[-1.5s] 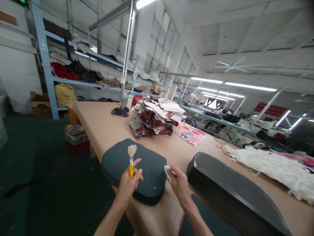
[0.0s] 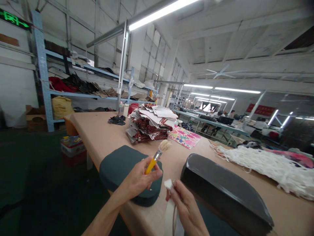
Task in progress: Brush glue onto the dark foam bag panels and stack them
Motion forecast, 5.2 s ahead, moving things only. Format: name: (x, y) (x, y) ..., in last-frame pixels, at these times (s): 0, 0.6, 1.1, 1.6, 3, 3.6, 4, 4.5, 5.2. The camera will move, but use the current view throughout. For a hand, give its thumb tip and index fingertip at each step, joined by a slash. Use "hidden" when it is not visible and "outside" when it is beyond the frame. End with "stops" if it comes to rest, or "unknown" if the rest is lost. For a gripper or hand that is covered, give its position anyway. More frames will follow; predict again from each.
yellow-handled glue brush: (152, 165) (159, 215) (164, 216) (167, 213) outside outside outside (161, 146) (125, 112)
roll of white masking tape: (173, 218) outside outside outside outside hidden outside (170, 165) (132, 118)
left hand: (161, 170)/(160, 166) (173, 204)/(176, 203) (183, 217)/(182, 216) (174, 199)/(172, 214) outside outside outside/(188, 221) (168, 149)/(174, 151) (132, 110)/(135, 117)
right hand: (170, 188)/(170, 199) (186, 206)/(192, 231) (182, 204)/(188, 232) (179, 205)/(186, 234) outside/(187, 218) unknown

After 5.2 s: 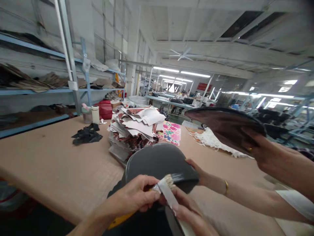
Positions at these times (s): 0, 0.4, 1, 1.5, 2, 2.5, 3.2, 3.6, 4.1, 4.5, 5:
yellow-handled glue brush: (146, 196) (141, 198) (99, 197) outside hidden hidden outside outside outside outside hidden
roll of white masking tape: (179, 224) (183, 224) outside outside hidden hidden hidden hidden hidden hidden hidden
left hand: (167, 197)/(170, 201) (165, 191)/(164, 201) (119, 196)/(124, 201) outside unknown
right hand: (172, 208)/(160, 201) (198, 179)/(186, 176) (127, 210)/(124, 210) outside unknown

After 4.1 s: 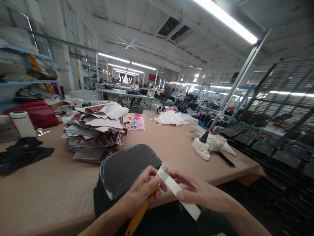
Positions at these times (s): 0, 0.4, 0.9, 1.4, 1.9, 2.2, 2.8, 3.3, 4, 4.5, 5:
yellow-handled glue brush: (149, 198) (148, 193) (148, 192) (153, 196) (152, 203) (148, 206) (146, 203) (148, 202) (142, 197) (141, 193) (139, 190)
roll of white masking tape: (187, 202) (185, 197) (185, 198) (192, 206) (192, 213) (194, 217) (191, 215) (188, 209) (187, 208) (178, 201) (171, 201)
left hand: (163, 174)/(161, 179) (161, 173)/(160, 176) (160, 171)/(160, 181) (168, 177)/(167, 182) (165, 179)/(164, 192) (163, 178)/(163, 189) (166, 188)/(166, 182) (165, 183)/(162, 186) (157, 171)/(157, 179) (153, 169)/(151, 178) (149, 167)/(153, 178)
right hand: (177, 195)/(166, 181) (176, 190)/(165, 174) (175, 194)/(164, 175) (180, 198)/(167, 191) (173, 198)/(164, 195) (179, 211)/(166, 197) (184, 205)/(163, 190) (181, 197)/(161, 184) (177, 196)/(162, 190) (167, 188)/(157, 187) (163, 190)/(148, 175)

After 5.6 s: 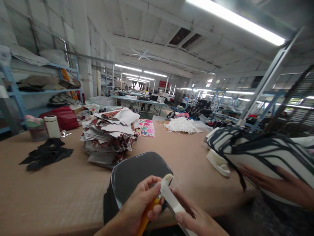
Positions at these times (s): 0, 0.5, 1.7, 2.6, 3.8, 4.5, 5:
yellow-handled glue brush: (154, 203) (153, 207) (175, 221) (152, 209) (124, 205) stops
roll of white masking tape: (184, 221) (182, 221) outside (176, 217) (148, 218) (149, 221) (152, 219)
left hand: (164, 182)/(164, 186) (167, 192)/(169, 193) (190, 215)/(189, 206) (160, 188)/(163, 193) (134, 187)/(138, 189) (135, 196)/(138, 189) (136, 195)/(144, 188)
right hand: (176, 215)/(164, 191) (175, 205)/(165, 191) outside/(181, 204) (181, 217)/(159, 194) (145, 209)/(137, 190) (143, 205)/(139, 189) (143, 203)/(140, 187)

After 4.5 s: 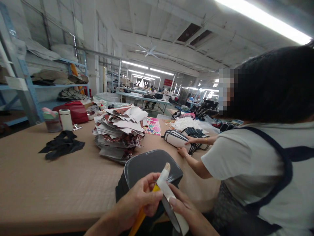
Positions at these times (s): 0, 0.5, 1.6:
yellow-handled glue brush: (152, 196) (153, 195) (174, 201)
roll of white masking tape: (175, 213) (178, 212) (202, 223)
left hand: (165, 188)/(163, 182) (165, 188)/(169, 182) (190, 199)/(186, 184)
right hand: (170, 198)/(160, 183) (170, 196)/(161, 182) (191, 211)/(177, 192)

